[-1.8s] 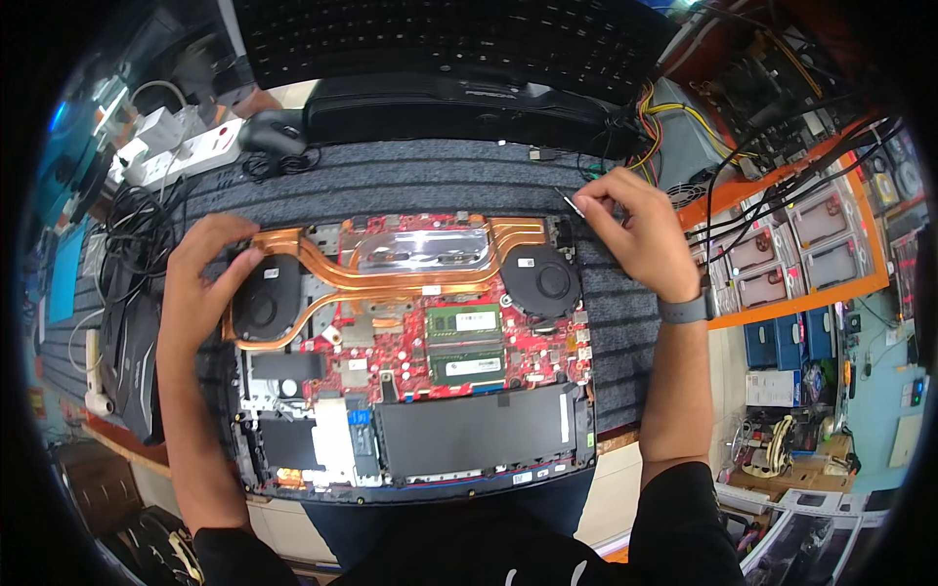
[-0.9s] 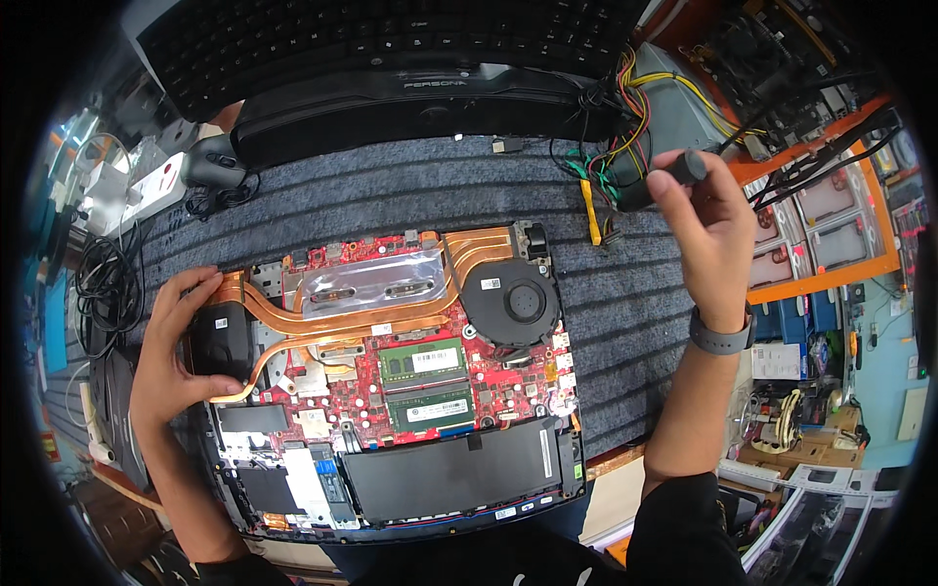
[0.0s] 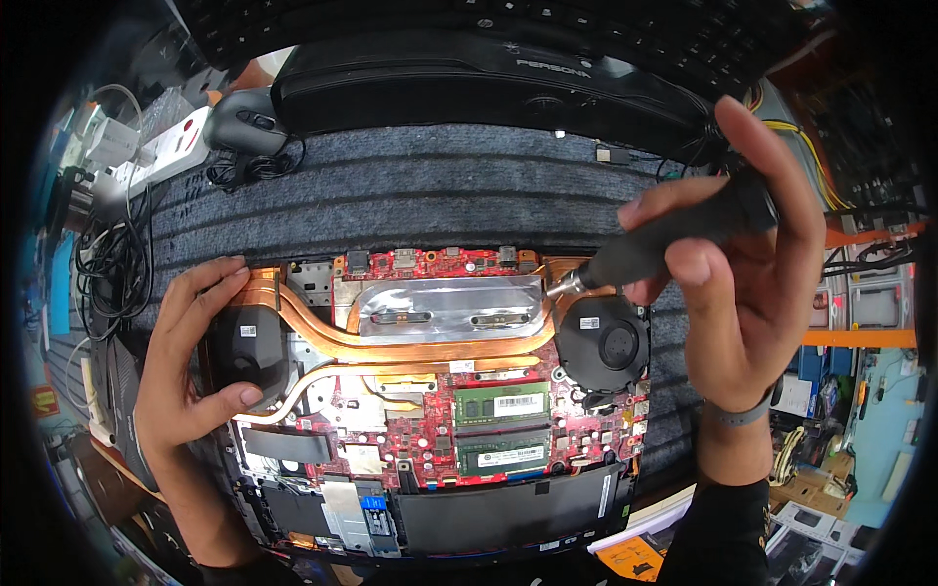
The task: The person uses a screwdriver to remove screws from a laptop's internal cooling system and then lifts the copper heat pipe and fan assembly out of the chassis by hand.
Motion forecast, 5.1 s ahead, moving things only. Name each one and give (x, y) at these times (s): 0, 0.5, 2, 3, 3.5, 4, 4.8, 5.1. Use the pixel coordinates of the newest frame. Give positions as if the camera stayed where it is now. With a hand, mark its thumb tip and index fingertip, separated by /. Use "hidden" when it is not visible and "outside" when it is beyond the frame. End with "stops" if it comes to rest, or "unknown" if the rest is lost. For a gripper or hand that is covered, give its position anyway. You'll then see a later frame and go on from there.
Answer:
black-handled screwdriver: (663, 243) (637, 269) (586, 314) (592, 315) (612, 295) (600, 290) (548, 317) (294, 375)
left hand: (258, 410)/(235, 277) (260, 413)/(237, 278) (261, 402)/(240, 274) (263, 396)/(242, 273) (259, 399)/(244, 271) (263, 394)/(247, 273) (274, 376)/(246, 291) (307, 406)/(280, 371)
right hand: (691, 237)/(737, 95) (641, 280)/(678, 123) (558, 345)/(577, 295) (595, 333)/(597, 273) (618, 308)/(615, 262) (640, 309)/(620, 265) (576, 346)/(516, 284) (348, 421)/(276, 336)

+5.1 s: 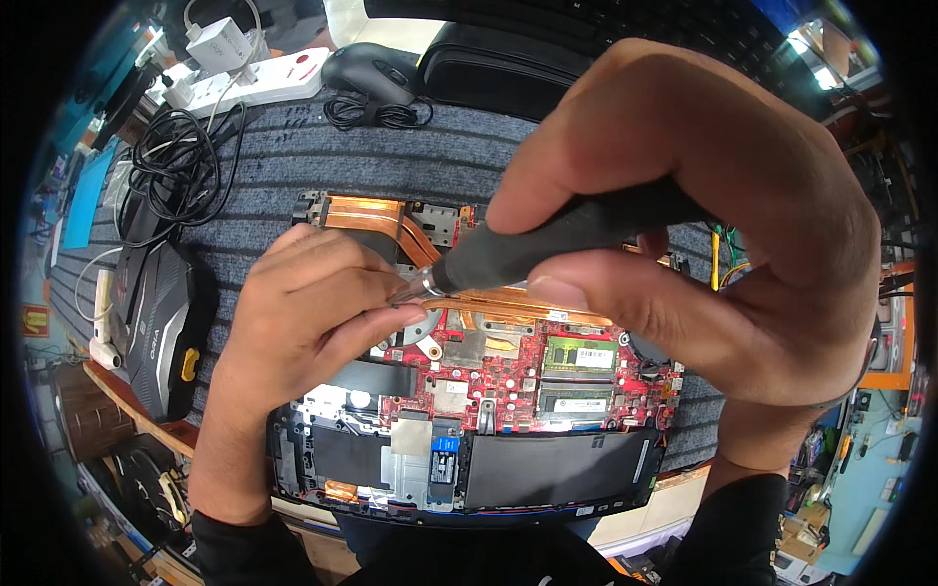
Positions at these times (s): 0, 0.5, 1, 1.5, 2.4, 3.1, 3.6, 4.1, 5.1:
black-handled screwdriver: (557, 239) (654, 243) (669, 262) (662, 265) (624, 261) (627, 255) (636, 256) (641, 261) (647, 260)
left hand: (405, 335)/(393, 294) (369, 274)/(380, 250) (327, 232)/(335, 217) (334, 238)/(333, 226) (275, 184)/(274, 162) (258, 197)/(259, 181) (236, 171)/(238, 157) (261, 157)/(252, 159) (288, 159)/(282, 156)
right hand: (581, 284)/(570, 202) (664, 275)/(678, 206) (671, 282)/(686, 244) (665, 283)/(687, 254) (680, 261)/(683, 253) (654, 249)/(665, 237) (675, 250)/(672, 233) (657, 245)/(668, 233) (665, 251)/(673, 229)

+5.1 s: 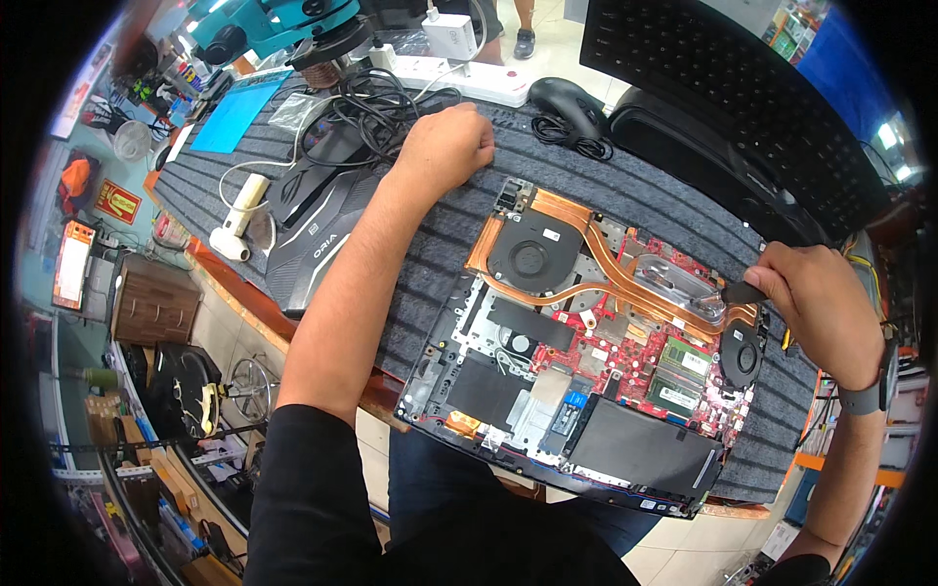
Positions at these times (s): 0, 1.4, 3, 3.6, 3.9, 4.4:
black-handled screwdriver: (744, 292) (750, 278) (728, 265) (713, 265) stops
left hand: (483, 149)/(476, 145) (557, 235)/(562, 219) (553, 212)/(552, 200) (546, 203)/(549, 190) (544, 201)/(545, 188) (470, 139)/(472, 125)
right hand: (757, 286)/(764, 273) (749, 294)/(749, 266) (721, 260)/(738, 254) (725, 255)/(723, 245) (742, 266)/(727, 250) (710, 240)/(724, 234)

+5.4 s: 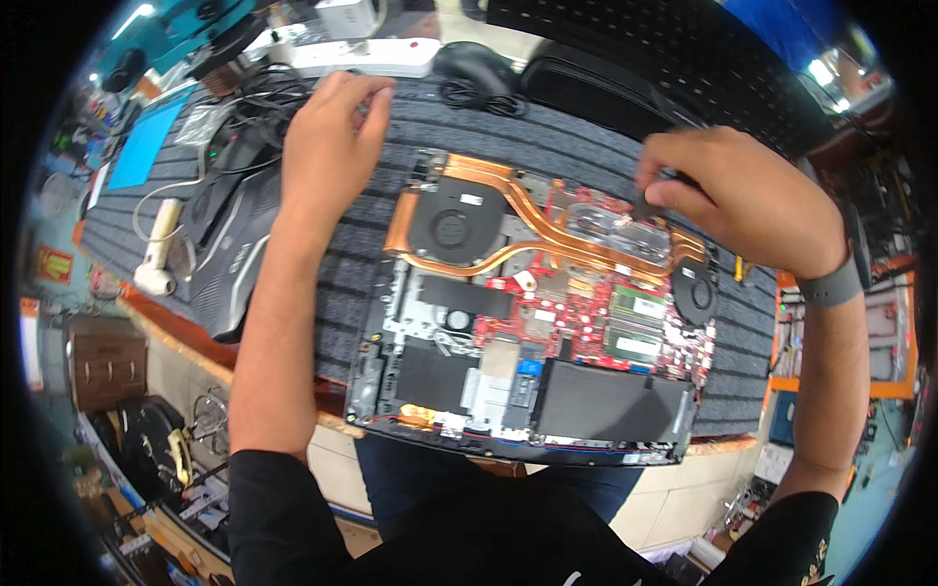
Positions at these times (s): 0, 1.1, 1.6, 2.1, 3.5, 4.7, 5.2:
black-handled screwdriver: (651, 202) (656, 191) (619, 160) (649, 224) (619, 230) stops
left hand: (386, 96)/(387, 83) (458, 155)/(457, 140) (533, 237)/(525, 211) (456, 165)/(451, 156) (398, 129)/(391, 125) (471, 168)/(479, 148) (499, 208)/(505, 189)
right hand: (654, 190)/(666, 181) (671, 203)/(663, 179) (650, 169)/(630, 139) (648, 228)/(661, 207) (628, 235)/(627, 212) (632, 239)/(621, 215) (627, 230)/(628, 209)

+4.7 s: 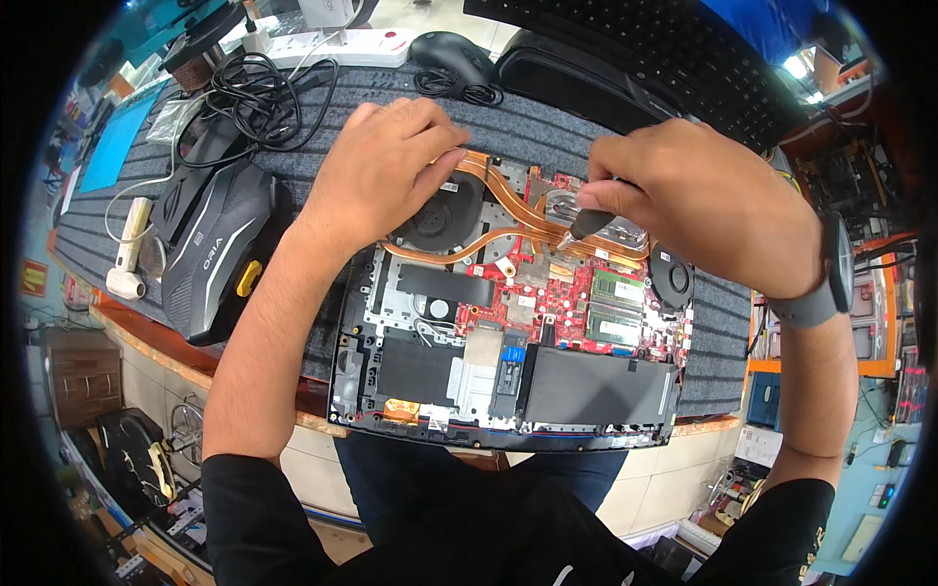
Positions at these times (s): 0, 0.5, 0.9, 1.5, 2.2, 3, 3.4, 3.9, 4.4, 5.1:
black-handled screwdriver: (594, 220) (601, 218) (598, 223) (599, 186) (638, 230) (633, 235) (624, 239) stops
left hand: (448, 156)/(457, 136) (478, 196)/(484, 176) (487, 217)/(498, 190) (511, 246)/(507, 225) (437, 132)/(438, 120) (349, 114)/(342, 108) (368, 109)/(363, 107) (343, 81)/(342, 78) (392, 100)/(388, 91) (460, 155)/(461, 144)
right hand: (614, 222)/(603, 198) (610, 214)/(610, 193) (621, 230)/(610, 203) (624, 200)/(617, 163) (639, 227)/(654, 215) (644, 237)/(631, 210) (648, 231)/(640, 211) (639, 233)/(642, 209) (644, 235)/(648, 217) (642, 227)/(646, 208)

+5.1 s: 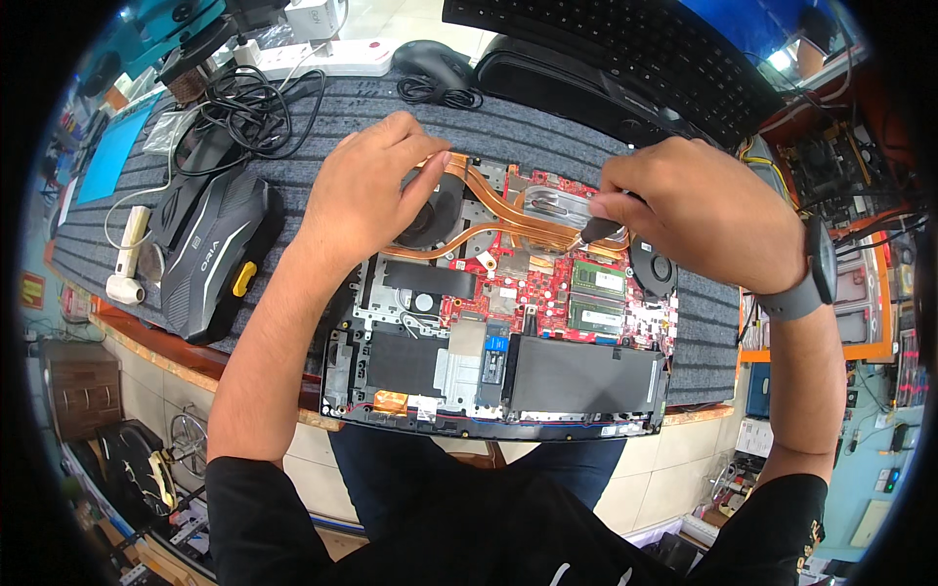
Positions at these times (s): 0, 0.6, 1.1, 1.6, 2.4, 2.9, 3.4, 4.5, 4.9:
black-handled screwdriver: (601, 227) (599, 210) (568, 158) (618, 210) (613, 212) (614, 212) (608, 219) (570, 148) (706, 151)
left hand: (440, 157)/(441, 146) (458, 182)/(461, 169) (497, 244)/(494, 212) (474, 204)/(477, 178) (485, 227)/(490, 196) (485, 227)/(487, 196) (483, 226)/(487, 197) (474, 209)/(468, 192) (347, 123)/(345, 117)
right hand: (616, 216)/(619, 198) (606, 218)/(603, 190) (583, 173)/(577, 132) (615, 213)/(626, 196) (610, 208)/(627, 196) (610, 204)/(628, 197) (609, 196)/(632, 191) (590, 157)/(588, 122) (726, 161)/(736, 113)

